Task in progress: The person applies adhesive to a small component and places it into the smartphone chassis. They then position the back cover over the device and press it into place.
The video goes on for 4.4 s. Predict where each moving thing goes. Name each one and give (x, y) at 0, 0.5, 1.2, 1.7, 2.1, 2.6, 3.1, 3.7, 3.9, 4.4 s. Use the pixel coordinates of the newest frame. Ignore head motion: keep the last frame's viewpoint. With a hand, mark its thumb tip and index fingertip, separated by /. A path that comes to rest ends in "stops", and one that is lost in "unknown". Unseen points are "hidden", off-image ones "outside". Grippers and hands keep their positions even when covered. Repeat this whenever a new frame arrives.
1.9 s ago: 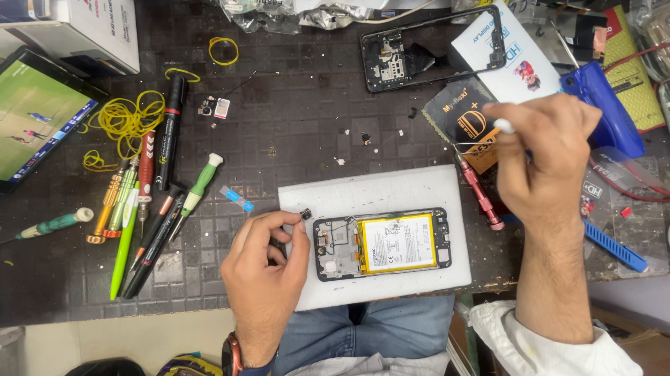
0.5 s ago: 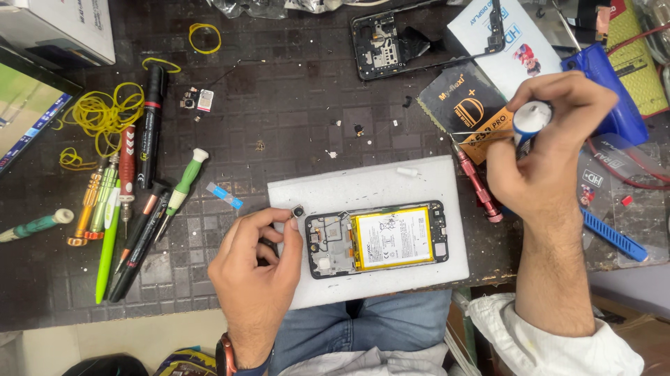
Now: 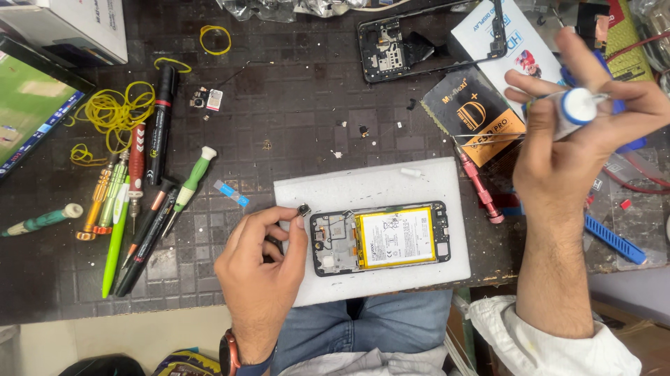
blue and white glue tube: (568, 112) (564, 138) (342, 249) (348, 256) (347, 257) (343, 262) (349, 258) (344, 262) (344, 258) (353, 258)
right hand: (547, 94)/(598, 96) (541, 123)/(592, 118) (358, 248)/(339, 236) (374, 251)/(346, 251) (374, 255)/(346, 252) (365, 262)/(342, 257) (369, 260)/(348, 251) (363, 266)/(341, 256) (364, 263)/(341, 249) (371, 260)/(352, 248)

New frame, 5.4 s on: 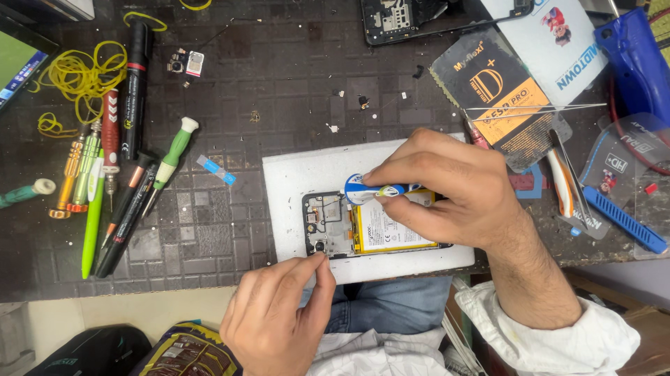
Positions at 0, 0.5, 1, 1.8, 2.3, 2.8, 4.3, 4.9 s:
blue and white glue tube: (375, 190) (374, 193) (374, 194) (374, 195) (373, 195) (373, 196) (572, 85) (404, 190)
left hand: (322, 262)/(315, 253) (324, 263)/(317, 256) (325, 255)/(313, 240) (327, 253)/(319, 240) (334, 250)/(314, 238) (328, 254)/(323, 238) (332, 263)/(306, 235) (405, 230)/(377, 168)
right hand: (386, 197)/(377, 175) (387, 201)/(376, 178) (388, 202)/(378, 177) (385, 204)/(375, 179) (387, 202)/(376, 179) (387, 202)/(376, 179) (526, 100)/(531, 87) (383, 199)/(419, 188)

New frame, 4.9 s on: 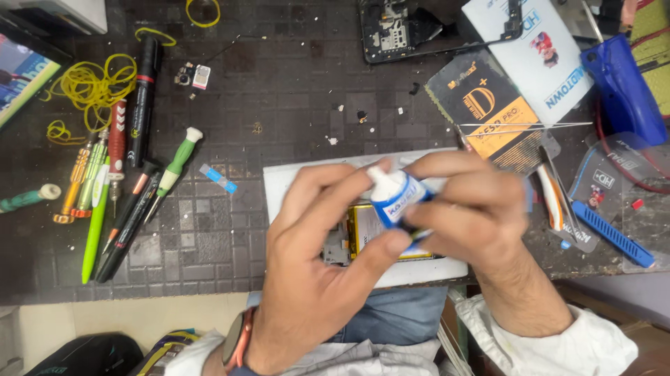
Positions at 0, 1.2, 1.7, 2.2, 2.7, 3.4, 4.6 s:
blue and white glue tube: (400, 201) (387, 165) (389, 169) (388, 173) (387, 173) (388, 172) (510, 112)
white glue cap: hidden (452, 120) (436, 145) (430, 151) (428, 153) (422, 155) (581, 68)
left hand: (401, 239)/(374, 180) (424, 177)/(402, 183) (423, 184)/(408, 186) (425, 189)/(430, 180) (425, 189)/(428, 179) (426, 188)/(424, 177) (325, 108)/(333, 96)
right hand: (380, 210)/(415, 199) (452, 118)/(454, 106) (451, 143)/(442, 130) (439, 149)/(435, 136) (437, 151)/(431, 139) (429, 157)/(431, 142) (563, 82)/(580, 61)

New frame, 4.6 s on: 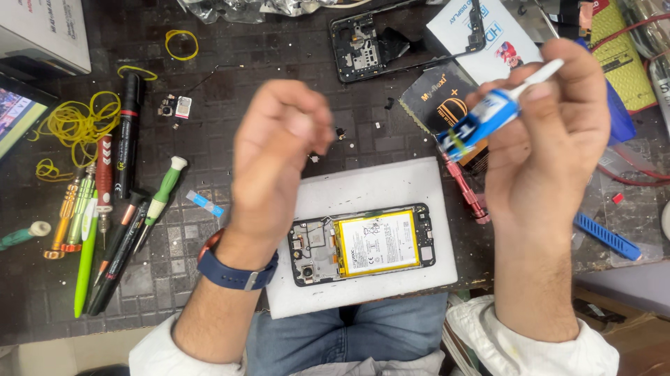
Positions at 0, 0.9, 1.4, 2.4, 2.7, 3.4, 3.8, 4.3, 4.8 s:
blue and white glue tube: (484, 118) (485, 142) (501, 112) (479, 111) stops
white glue cap: (544, 72) (505, 76) (481, 83) (434, 100) stops
small black component with gold connector: (340, 134) (340, 134) (352, 136) (374, 141) (381, 149) stops
left hand: (304, 127)/(312, 115) (316, 129)/(309, 116) (342, 142)/(345, 127) (371, 147)/(367, 136) (372, 151)/(370, 146) (368, 143)/(369, 146) (367, 142)/(366, 144) (382, 163)/(374, 153) (375, 159)/(372, 145)
right hand: (531, 87)/(546, 66) (507, 87)/(507, 45) (492, 101)/(485, 68) (405, 138)/(412, 119) (385, 150)/(395, 141) (389, 150)/(399, 145) (390, 148)/(403, 143) (395, 153)/(408, 150) (398, 151)/(415, 148)

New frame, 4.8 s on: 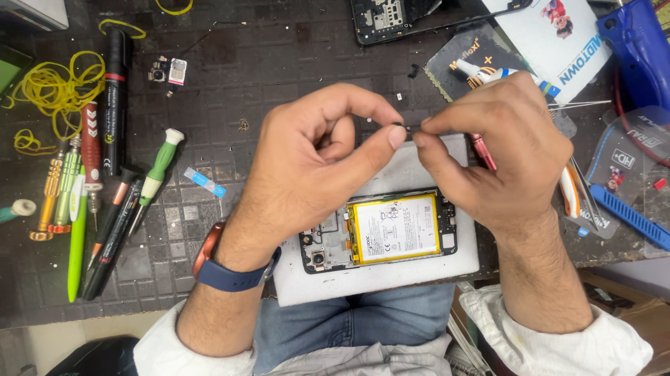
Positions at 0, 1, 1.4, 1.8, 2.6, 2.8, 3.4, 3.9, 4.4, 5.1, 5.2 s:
small black component with gold connector: (404, 127) (422, 140) (422, 137) (426, 135) (435, 125) (437, 115) (434, 111) (432, 110) (435, 112) (432, 124) (435, 122)
left hand: (393, 136)/(390, 121) (406, 151)/(413, 129) (409, 148)/(413, 130) (413, 145)/(416, 127) (401, 126)/(403, 111) (332, 81)/(330, 69) (183, 95)/(167, 86) (174, 94)/(163, 86) (176, 85)/(166, 84) (199, 86)/(192, 85) (201, 84)/(193, 83)
right hand: (418, 127)/(438, 125) (410, 146)/(446, 137) (415, 140)/(448, 133) (423, 138)/(452, 130) (425, 129)/(451, 108) (427, 119)/(450, 100) (422, 113)/(446, 97) (424, 112)/(446, 97) (441, 107)/(444, 102) (441, 116)/(452, 116) (442, 114)/(457, 120)

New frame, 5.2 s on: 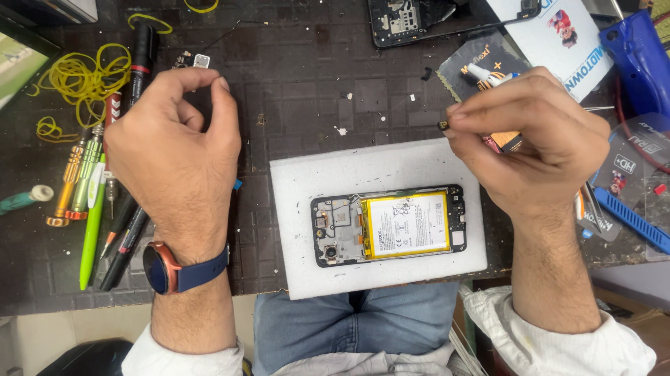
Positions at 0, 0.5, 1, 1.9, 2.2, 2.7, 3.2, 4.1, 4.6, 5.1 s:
small black component with gold connector: (444, 124) (463, 129) (463, 125) (487, 100) (488, 97) (480, 100) (471, 110) (463, 110) stops
left hand: (219, 81)/(211, 80) (228, 86)/(219, 83) (227, 87)/(218, 84) (200, 91)/(194, 85) (200, 95)/(186, 79) (189, 98)/(173, 83) (195, 90)/(186, 87) (193, 93)/(184, 94) (193, 91)/(184, 95) (179, 91)/(157, 59)
right hand: (451, 117)/(466, 123) (464, 123)/(496, 119) (469, 127)/(508, 104) (488, 104)/(511, 93) (490, 99)/(516, 85) (485, 104)/(508, 89) (473, 106)/(495, 99) (472, 107)/(483, 92) stops

